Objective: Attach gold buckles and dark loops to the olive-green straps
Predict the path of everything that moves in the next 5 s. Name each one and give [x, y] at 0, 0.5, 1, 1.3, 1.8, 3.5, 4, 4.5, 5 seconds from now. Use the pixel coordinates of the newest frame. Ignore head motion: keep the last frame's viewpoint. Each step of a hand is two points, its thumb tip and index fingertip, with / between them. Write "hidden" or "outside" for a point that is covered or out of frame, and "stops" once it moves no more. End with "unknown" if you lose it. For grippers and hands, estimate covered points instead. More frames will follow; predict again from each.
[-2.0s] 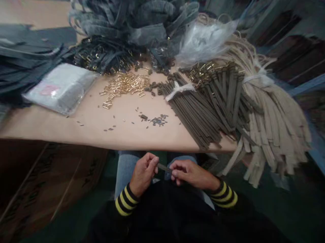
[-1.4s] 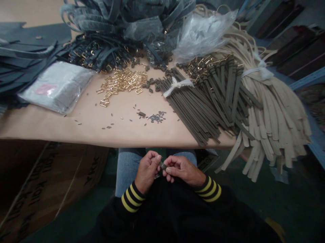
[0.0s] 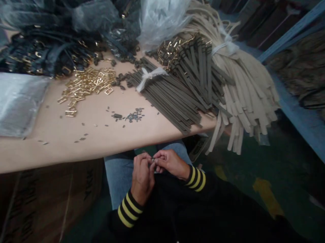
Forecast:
olive-green strap: [154, 160] [149, 161] [151, 159] [148, 163] [150, 165] hidden [159, 147] [162, 154] [162, 154]
small dark loop: hidden hidden hidden hidden hidden [114, 77] [155, 152] [158, 162] [156, 163]
left hand: [153, 165]/[155, 166] [150, 165]/[149, 169] [152, 169]/[151, 180] [135, 158]/[142, 161] [141, 161]/[145, 164] [118, 89]/[121, 91] [155, 157]/[158, 151] [159, 169]/[163, 158] [159, 167]/[160, 162]
right hand: [152, 159]/[154, 159] [153, 165]/[148, 166] [155, 162]/[152, 161] [152, 167]/[152, 166] [155, 167]/[148, 166] [153, 153]/[156, 154] [155, 154]/[160, 159] [157, 164]/[164, 165] [156, 161]/[162, 166]

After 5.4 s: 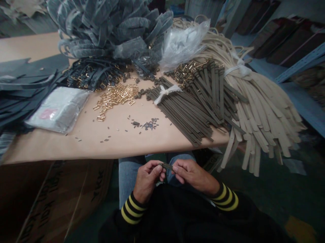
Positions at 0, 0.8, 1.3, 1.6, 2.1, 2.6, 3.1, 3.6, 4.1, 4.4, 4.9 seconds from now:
olive-green strap: [169, 167] [165, 165] [170, 161] [173, 159] [177, 156] [173, 160] [173, 164] [172, 163] [171, 161] [171, 159] [170, 173]
gold buckle: hidden hidden hidden hidden [141, 116] [165, 165] [165, 169] [166, 170] [165, 168] [166, 168] [165, 171]
small dark loop: [170, 167] hidden hidden hidden hidden hidden [177, 166] [175, 166] [174, 164] hidden hidden
left hand: [162, 166]/[163, 165] [164, 163]/[163, 170] [139, 123]/[142, 124] [131, 101]/[131, 103] [144, 116]/[142, 121] [169, 163]/[166, 167] [166, 166]/[166, 173] [165, 166]/[166, 172] [165, 165]/[167, 171] [164, 166]/[165, 169] [165, 168]/[165, 172]
right hand: [173, 166]/[176, 176] [163, 166]/[164, 168] unknown

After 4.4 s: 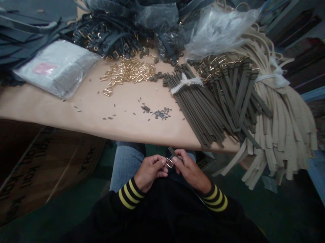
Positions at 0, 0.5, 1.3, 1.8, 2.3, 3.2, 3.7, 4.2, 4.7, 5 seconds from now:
olive-green strap: [176, 155] [172, 168] [168, 167] [172, 168] [173, 170] [167, 167] [167, 168] [173, 169] stops
gold buckle: [170, 163] [168, 166] [170, 170] [170, 169] [170, 169] [173, 168] [171, 169] stops
left hand: [169, 160]/[168, 163] [169, 162]/[168, 166] [174, 166]/[170, 168] [172, 163]/[167, 168] [167, 160]/[164, 166] [173, 170]/[169, 166] [171, 169]/[167, 166] [171, 170]/[168, 168] [170, 169]/[166, 167] [171, 172]/[170, 169]
right hand: [174, 158]/[173, 158] [175, 168]/[176, 175] [171, 170]/[168, 168] [173, 168]/[171, 166] [176, 170]/[174, 171] [177, 169]/[173, 169] [174, 173]/[170, 171] [173, 171]/[170, 168] [171, 172]/[172, 170] [172, 172]/[173, 171]

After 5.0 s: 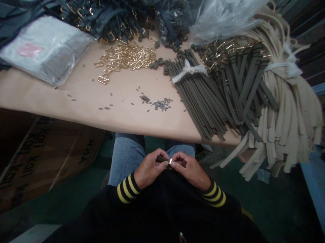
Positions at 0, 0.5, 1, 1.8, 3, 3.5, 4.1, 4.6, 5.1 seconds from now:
olive-green strap: [172, 162] [171, 163] [176, 163] [170, 174] [169, 165] [171, 168] [170, 173] [171, 174] [170, 171]
gold buckle: [170, 162] [169, 163] [174, 163] [168, 175] [165, 165] [167, 166] [166, 171] [164, 173] [161, 168]
left hand: [170, 163]/[168, 161] [169, 163]/[167, 160] [165, 165]/[178, 162] [169, 177]/[166, 176] [164, 165]/[163, 169] [162, 161]/[166, 162] [167, 167]/[164, 167] [166, 170]/[163, 168] [169, 173]/[161, 168]
right hand: [171, 163]/[171, 162] [171, 164]/[170, 161] [172, 164]/[173, 165] [166, 176]/[169, 174] [167, 166]/[167, 165] [169, 170]/[170, 170] [171, 176]/[170, 175] [173, 178]/[173, 177] [176, 174]/[173, 174]

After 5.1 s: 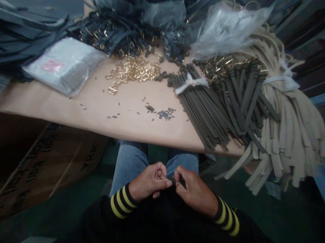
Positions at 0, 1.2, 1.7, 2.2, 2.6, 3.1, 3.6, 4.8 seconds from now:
olive-green strap: [175, 182] hidden [170, 158] [176, 170] [174, 170] [173, 169] [172, 169] [167, 170]
gold buckle: [166, 178] hidden [155, 161] [162, 167] [163, 167] [165, 168] [166, 169] [161, 171]
small dark loop: hidden hidden [166, 160] [173, 168] [171, 169] [170, 169] hidden hidden
right hand: [180, 185]/[177, 185] [167, 80]/[165, 85] [178, 151]/[171, 152] [176, 170]/[176, 169] [175, 172]/[172, 173] [174, 169]/[173, 172] [173, 171]/[174, 173] [172, 172]/[172, 172]

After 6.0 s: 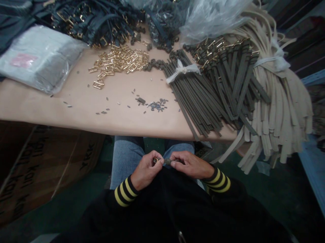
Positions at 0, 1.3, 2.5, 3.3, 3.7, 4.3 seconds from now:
olive-green strap: [170, 161] [183, 114] hidden hidden hidden hidden
gold buckle: [155, 161] [175, 111] hidden hidden hidden hidden
small dark loop: [167, 161] [180, 114] hidden hidden hidden hidden
olive-green strap: hidden hidden [182, 108] [164, 153] [163, 155] [195, 143]
left hand: [164, 159]/[162, 163] [156, 130]/[154, 120] [146, 111]/[148, 111] [162, 145]/[157, 154] [154, 143]/[151, 151] [153, 146]/[151, 144]
right hand: [172, 164]/[174, 168] [185, 117]/[187, 125] [195, 112]/[195, 117] [167, 158]/[166, 156] [170, 158]/[169, 158] [193, 154]/[190, 161]

